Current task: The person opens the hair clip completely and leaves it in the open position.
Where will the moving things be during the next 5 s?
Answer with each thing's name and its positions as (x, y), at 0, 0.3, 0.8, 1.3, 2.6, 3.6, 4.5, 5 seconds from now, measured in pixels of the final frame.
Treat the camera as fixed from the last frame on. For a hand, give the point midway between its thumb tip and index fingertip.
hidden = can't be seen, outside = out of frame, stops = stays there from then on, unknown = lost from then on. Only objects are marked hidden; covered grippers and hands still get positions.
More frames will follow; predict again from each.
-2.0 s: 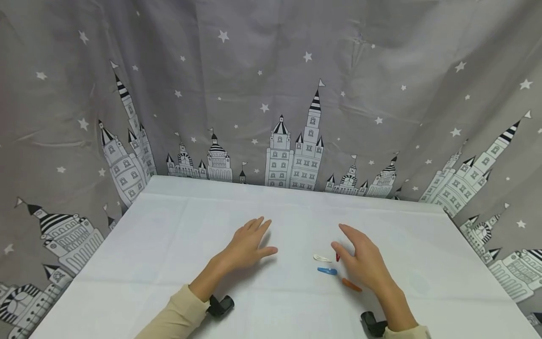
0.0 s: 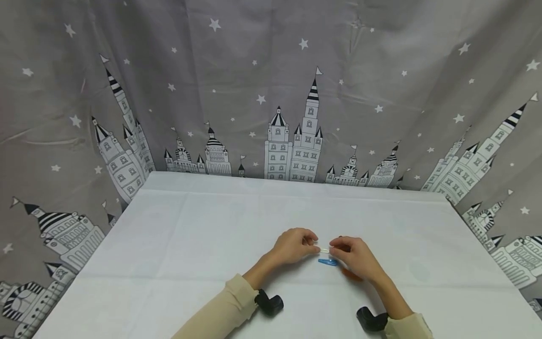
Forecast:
white hair clip: (324, 250) (323, 250) (323, 249) (323, 249) (323, 249) (317, 236) (297, 241) (295, 248)
left hand: (308, 245) (308, 247) (308, 247) (307, 249) (308, 249) (302, 237) (283, 242) (282, 249)
right hand: (319, 246) (319, 248) (320, 250) (320, 252) (319, 251) (311, 239) (288, 243) (288, 249)

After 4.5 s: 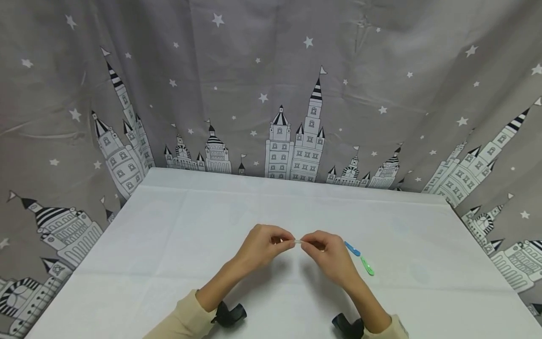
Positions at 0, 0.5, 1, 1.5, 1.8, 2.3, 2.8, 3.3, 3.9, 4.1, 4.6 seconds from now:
white hair clip: (298, 241) (297, 248) (296, 253) (297, 257) (297, 259) (298, 261) (297, 261) (295, 258) (295, 256) (295, 255) (290, 252)
left hand: (285, 242) (283, 249) (283, 254) (284, 257) (284, 260) (285, 263) (283, 262) (282, 259) (280, 257) (279, 256) (274, 253)
right hand: (290, 243) (289, 249) (289, 255) (289, 259) (289, 260) (289, 263) (288, 262) (288, 262) (287, 258) (288, 257) (284, 253)

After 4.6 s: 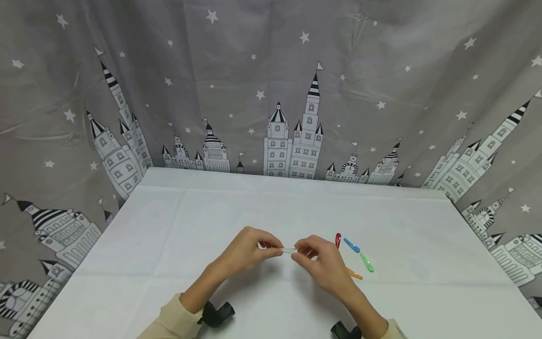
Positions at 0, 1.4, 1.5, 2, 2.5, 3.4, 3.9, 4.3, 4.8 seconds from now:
white hair clip: (289, 250) (268, 245) stops
left hand: (272, 251) (253, 247) (252, 247) (252, 246) stops
right hand: (282, 251) (264, 244) stops

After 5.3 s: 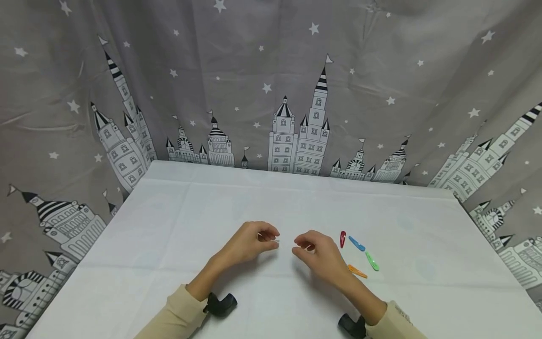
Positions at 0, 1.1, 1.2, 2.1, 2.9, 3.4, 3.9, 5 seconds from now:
left hand: (268, 241) (307, 250) (308, 251) (314, 255) stops
right hand: (284, 246) (334, 250) (333, 251) (329, 258) stops

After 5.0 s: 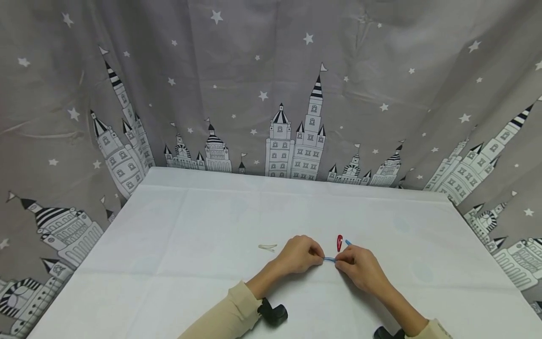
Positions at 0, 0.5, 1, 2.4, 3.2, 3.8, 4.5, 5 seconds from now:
blue hair clip: (329, 259) (326, 256) (316, 257) (295, 266) (295, 269) (296, 273) (297, 277) (296, 271)
left hand: (313, 259) (309, 255) (300, 258) (281, 265) (282, 270) (282, 276) (281, 278) (281, 272)
right hand: (325, 262) (321, 259) (311, 261) (289, 270) (289, 273) stops

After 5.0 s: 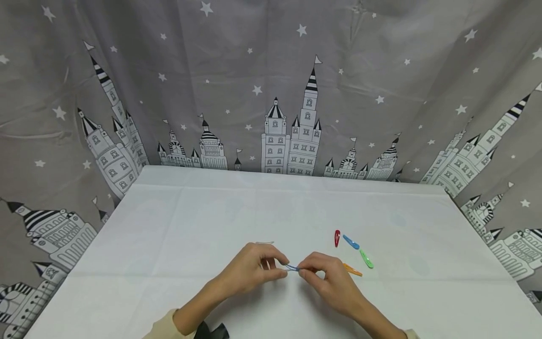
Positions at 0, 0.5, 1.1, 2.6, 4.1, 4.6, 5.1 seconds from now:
blue hair clip: (292, 268) (292, 266) (292, 268) (266, 253) stops
left hand: (278, 270) (277, 268) (275, 268) (251, 255) (248, 258) stops
right hand: (286, 273) (287, 271) (287, 272) (263, 255) stops

